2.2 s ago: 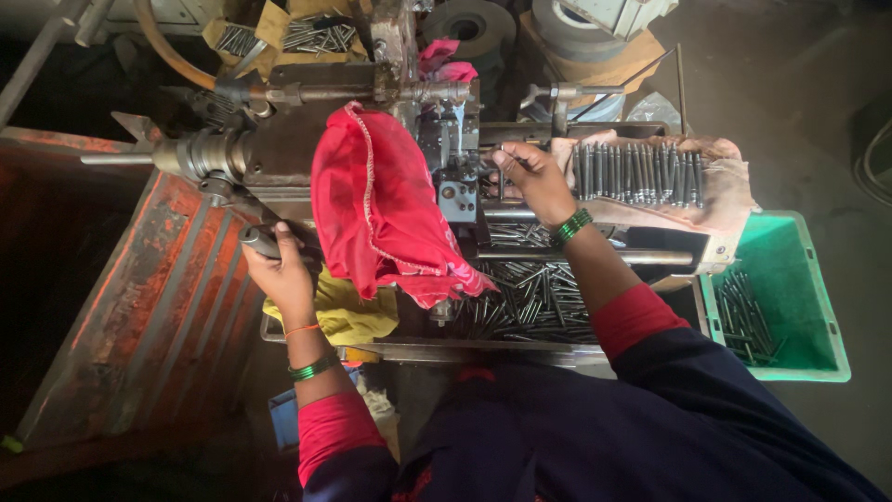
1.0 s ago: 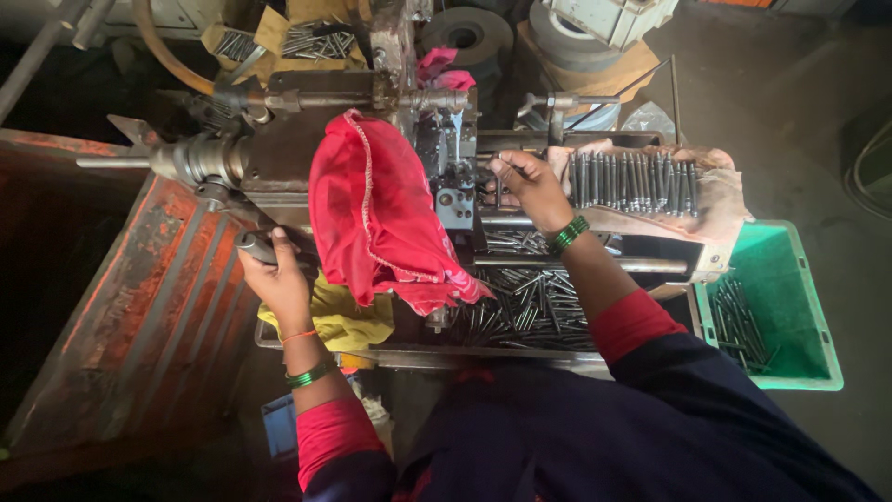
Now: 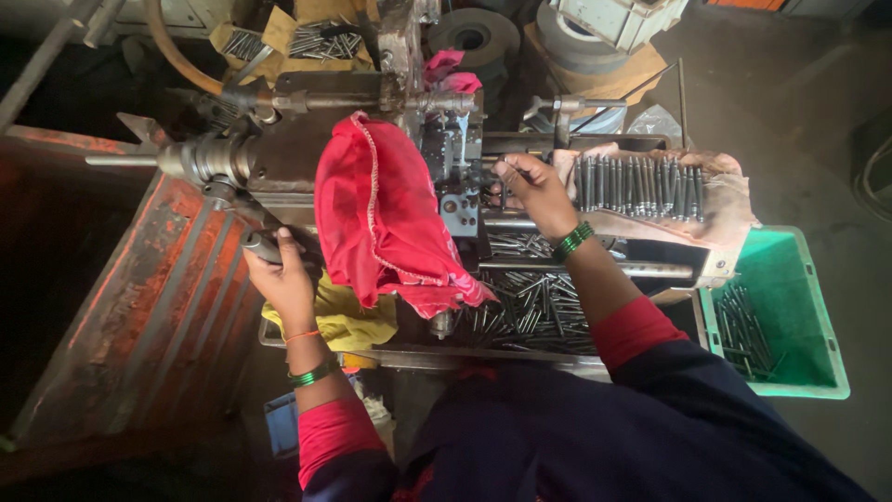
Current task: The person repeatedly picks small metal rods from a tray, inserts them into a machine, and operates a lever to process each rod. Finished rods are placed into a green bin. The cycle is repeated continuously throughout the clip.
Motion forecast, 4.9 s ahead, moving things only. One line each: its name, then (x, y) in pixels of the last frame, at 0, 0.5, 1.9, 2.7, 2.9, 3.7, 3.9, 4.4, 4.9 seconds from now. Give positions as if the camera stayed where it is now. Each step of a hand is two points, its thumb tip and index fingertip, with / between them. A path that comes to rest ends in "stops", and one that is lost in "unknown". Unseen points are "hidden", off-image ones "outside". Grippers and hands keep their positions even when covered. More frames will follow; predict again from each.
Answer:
small metal rod: (503, 190) (466, 160) (478, 158) (480, 160) (518, 153) (481, 155) (473, 157) hidden hidden
right hand: (503, 170)/(497, 169) (477, 158)/(478, 163) (489, 157)/(496, 161) (494, 160)/(499, 174) (528, 142)/(523, 154) (509, 150)/(498, 148) (500, 155)/(488, 150) (490, 157)/(466, 134) (494, 180)/(473, 151)

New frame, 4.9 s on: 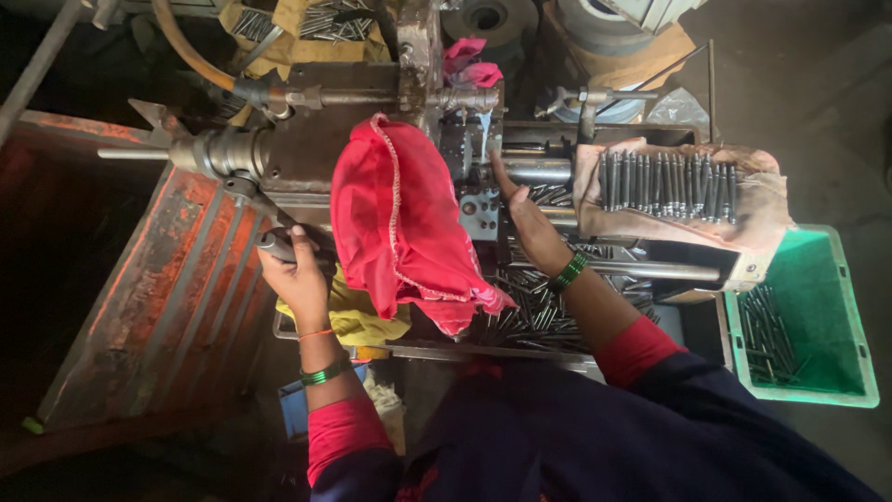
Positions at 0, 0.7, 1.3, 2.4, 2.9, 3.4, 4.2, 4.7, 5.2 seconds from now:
right hand: (520, 189)/(496, 155) (527, 197)/(498, 162) (528, 199)/(498, 163) (524, 195)/(491, 167) (514, 201)/(492, 167) (517, 197)/(488, 170) (522, 200)/(498, 171) (671, 167)/(682, 150) (689, 176)/(716, 160)

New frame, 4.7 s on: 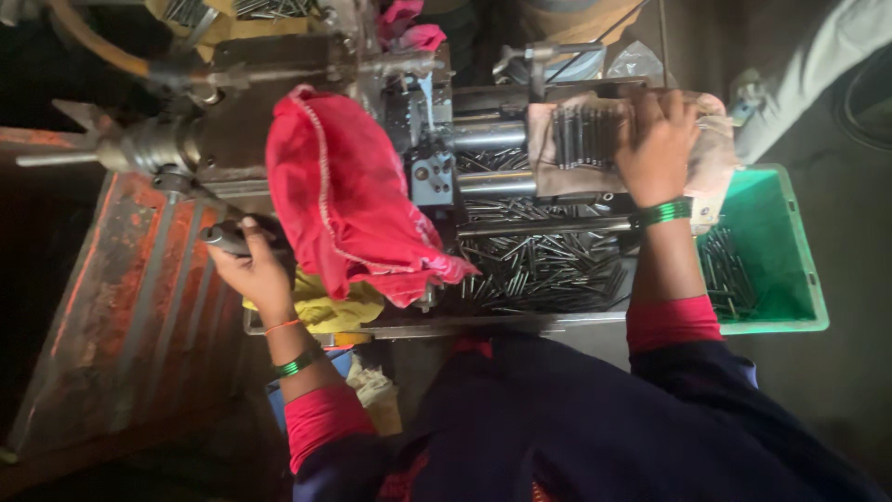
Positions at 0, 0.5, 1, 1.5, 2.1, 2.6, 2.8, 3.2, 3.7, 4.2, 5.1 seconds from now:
small metal rod: hidden hidden hidden (682, 98) (486, 114) (474, 120) (473, 123) (472, 123) (471, 126) (470, 128) (466, 134)
left hand: (248, 220)/(241, 227) (253, 220)/(243, 227) (220, 215)/(247, 207) (265, 210)/(251, 214) (256, 220)/(247, 226) (247, 219)/(239, 224) stops
right hand: (619, 111)/(629, 93) (639, 118)/(663, 100) (662, 117)/(688, 108) (662, 106)/(672, 81) (479, 102)/(479, 91) (470, 109)/(469, 104) (469, 110)/(469, 104) (468, 111)/(467, 105) (467, 111)/(465, 107) (467, 109)/(466, 109) (466, 112)/(460, 119)

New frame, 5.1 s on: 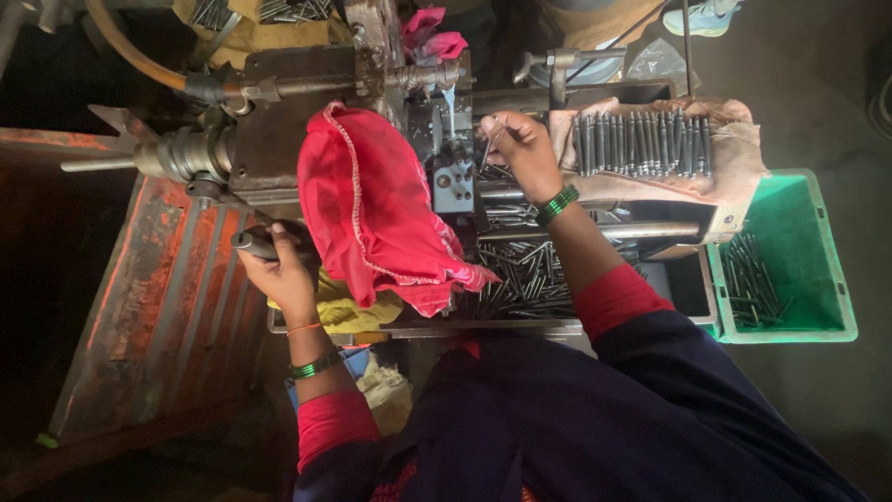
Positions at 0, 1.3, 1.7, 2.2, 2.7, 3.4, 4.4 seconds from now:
small metal rod: (488, 145) (461, 132) hidden hidden hidden (482, 134) hidden
right hand: (489, 124)/(482, 130) (456, 135)/(466, 140) (451, 139)/(458, 139) (451, 143)/(458, 138) (467, 140)/(476, 143) (514, 123)/(503, 121) (493, 140)/(467, 116)

